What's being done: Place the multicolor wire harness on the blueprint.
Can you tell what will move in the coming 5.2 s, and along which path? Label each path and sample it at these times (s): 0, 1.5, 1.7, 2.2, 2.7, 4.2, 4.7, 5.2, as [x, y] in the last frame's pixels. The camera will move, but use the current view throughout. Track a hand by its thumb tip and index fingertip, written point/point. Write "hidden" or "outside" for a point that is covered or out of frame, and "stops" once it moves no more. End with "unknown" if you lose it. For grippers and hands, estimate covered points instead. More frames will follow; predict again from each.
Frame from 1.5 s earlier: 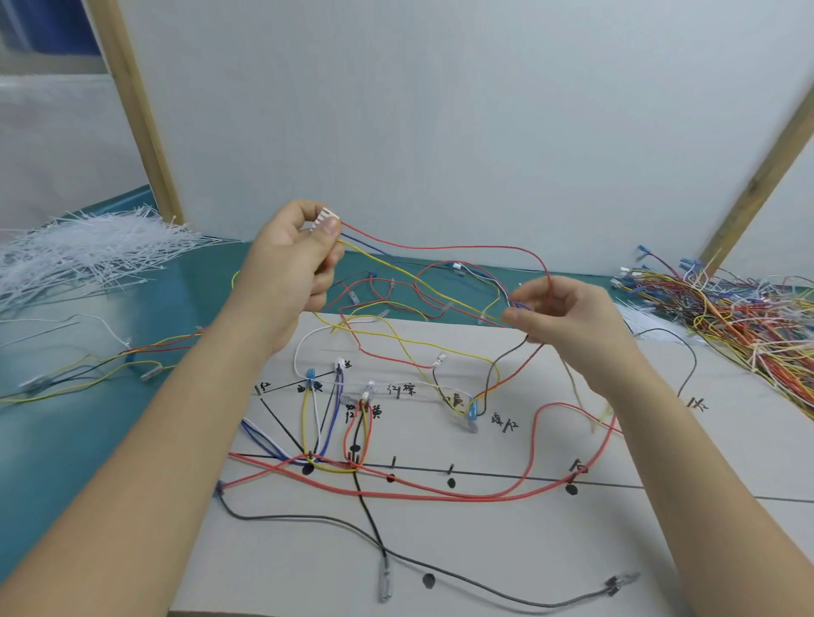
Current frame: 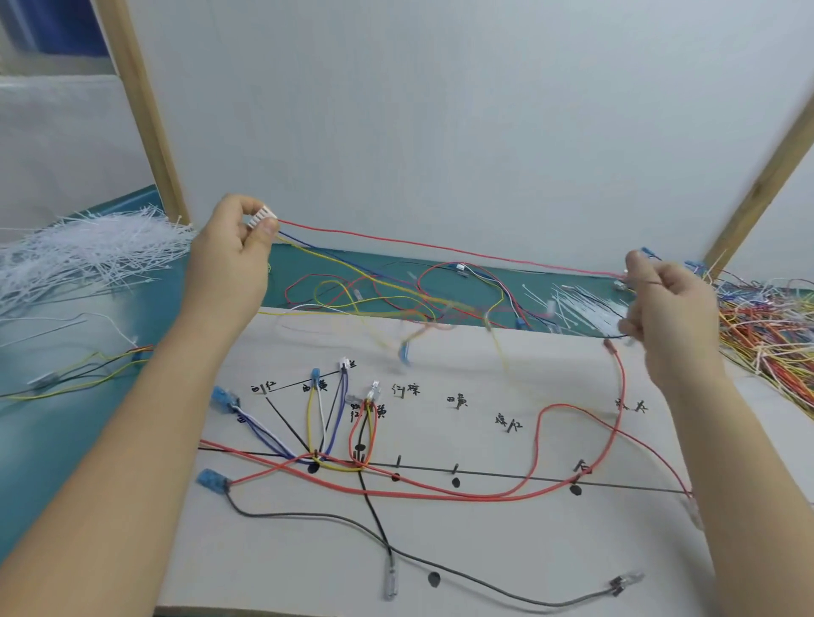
multicolor wire harness with white connector: [432, 300] [425, 296] [411, 290] [398, 307] [414, 327] [400, 284] [406, 290] [403, 315]
left hand: [267, 213]/[271, 210] [272, 205]/[276, 208] [203, 203]/[208, 206] [279, 189]/[280, 194] [409, 207]/[402, 214] [247, 146]/[256, 157] [214, 183]/[215, 193] [252, 213]/[254, 222]
right hand: [630, 251]/[620, 280] [520, 313]/[508, 314] [623, 301]/[610, 303] [510, 303]/[474, 297] [410, 300]/[424, 230] [443, 313]/[440, 316] [504, 315]/[488, 305] [479, 346]/[470, 343]

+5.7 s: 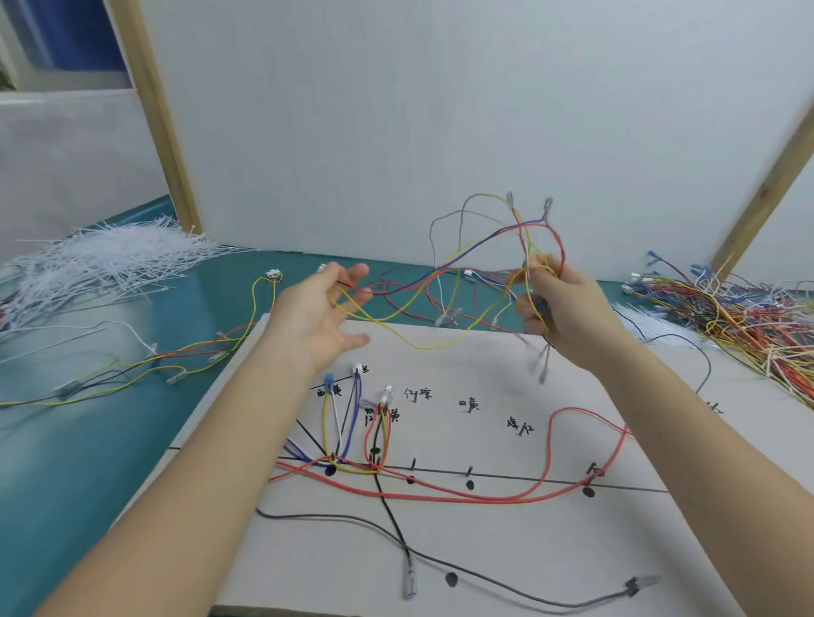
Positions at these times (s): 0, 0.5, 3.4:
multicolor wire harness with white connector: [458, 258] [511, 276] [318, 529]
left hand: [342, 263]/[351, 269] [428, 245]/[438, 265] [220, 423]/[225, 416]
right hand: [524, 265]/[526, 273] [549, 241]/[547, 243] [324, 519]/[349, 535]

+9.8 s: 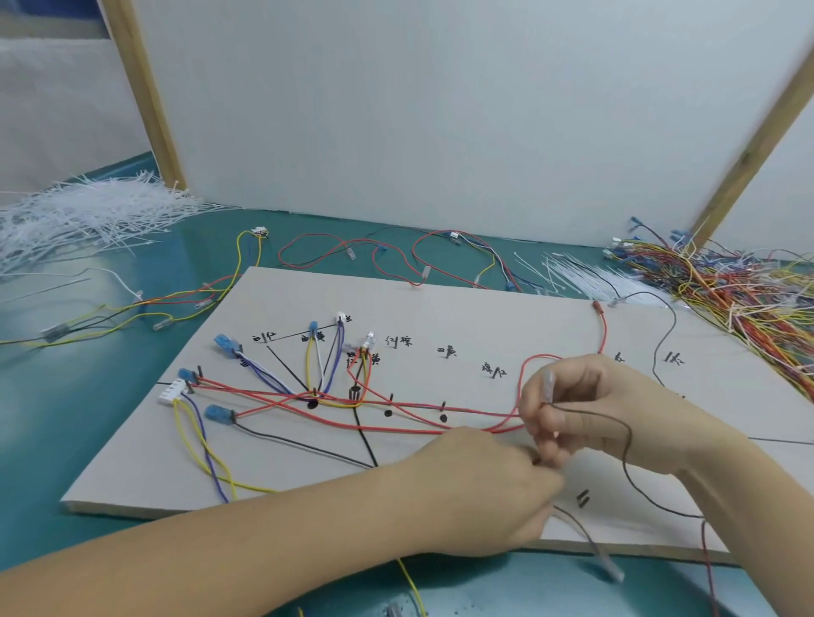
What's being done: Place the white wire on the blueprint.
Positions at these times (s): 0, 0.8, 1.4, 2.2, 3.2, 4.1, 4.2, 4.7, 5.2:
multicolor wire harness with white connector: [375, 407] [369, 391] [335, 406] [449, 428] [456, 406] [427, 409] [425, 409] [439, 413] [428, 415]
left hand: [540, 504]/[528, 473] [569, 481]/[554, 474] [448, 418]/[459, 406] [442, 414]/[442, 410] [446, 396]/[452, 401] [484, 361]/[488, 364] [479, 366]/[483, 371] [434, 408]/[443, 417] [418, 426]/[420, 431]
right hand: [536, 424]/[535, 421] [540, 411]/[538, 401] [518, 446]/[526, 445] [513, 445]/[518, 444] [500, 364]/[502, 365] [495, 364]/[505, 362] [499, 369]/[504, 367] [480, 394]/[458, 386] [447, 402]/[427, 392]

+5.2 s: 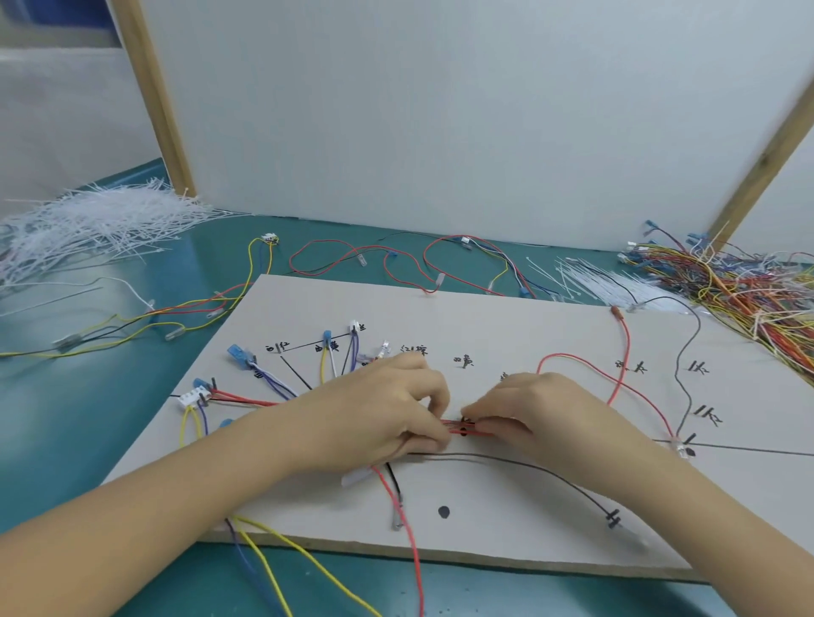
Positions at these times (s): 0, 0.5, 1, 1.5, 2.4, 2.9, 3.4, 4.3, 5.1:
multicolor wire harness with white connector: [448, 429] [382, 419] [401, 416] [408, 418] [454, 426] [474, 427] [475, 426] [498, 425] [405, 416]
left hand: [437, 440]/[440, 445] [391, 379]/[384, 396] [426, 342]/[417, 339] [414, 337]/[415, 353] [448, 417]/[460, 414] [470, 414]/[470, 412] [475, 410]/[467, 410] [489, 406]/[481, 413] [526, 409]/[518, 408]
right hand: [467, 415]/[446, 404] [454, 400]/[447, 404] [462, 406]/[423, 367] [504, 458]/[465, 430] [497, 476]/[478, 452] [513, 453]/[493, 456] [583, 444]/[599, 457] [680, 395]/[655, 406] [558, 386]/[531, 376]

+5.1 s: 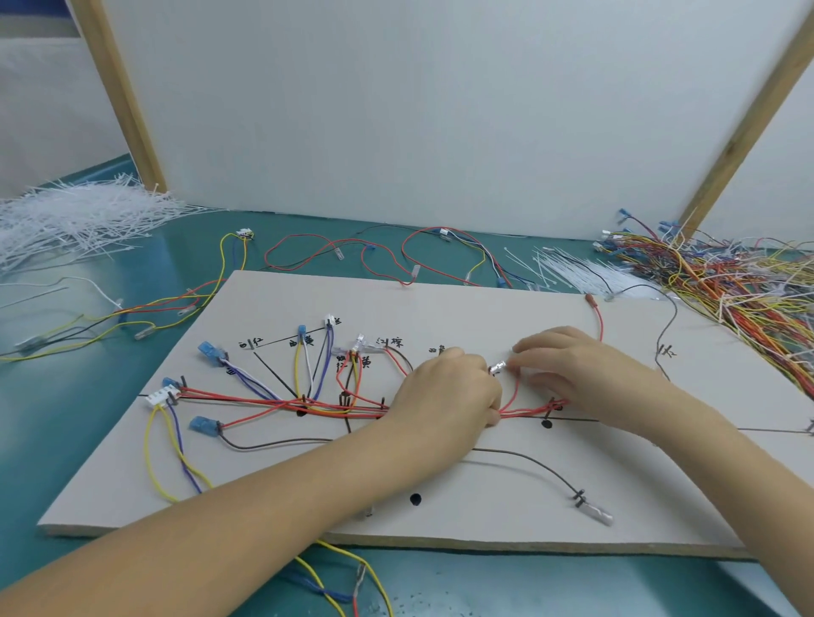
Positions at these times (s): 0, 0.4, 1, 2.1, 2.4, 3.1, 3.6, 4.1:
multicolor wire harness with white connector: [382, 408] [380, 411] [382, 409] [487, 416] [403, 412] stops
left hand: [499, 397]/[492, 397] [502, 397]/[495, 398] [500, 390]/[496, 393] [481, 397]/[491, 393] [372, 373]/[383, 388] [388, 361]/[398, 366] [364, 323]/[396, 322] [406, 362]/[419, 378]
right hand: [531, 374]/[506, 364] [569, 381]/[562, 387] [622, 340]/[584, 344] [555, 415]/[537, 412] [547, 405]/[527, 397] [555, 409]/[538, 406] stops

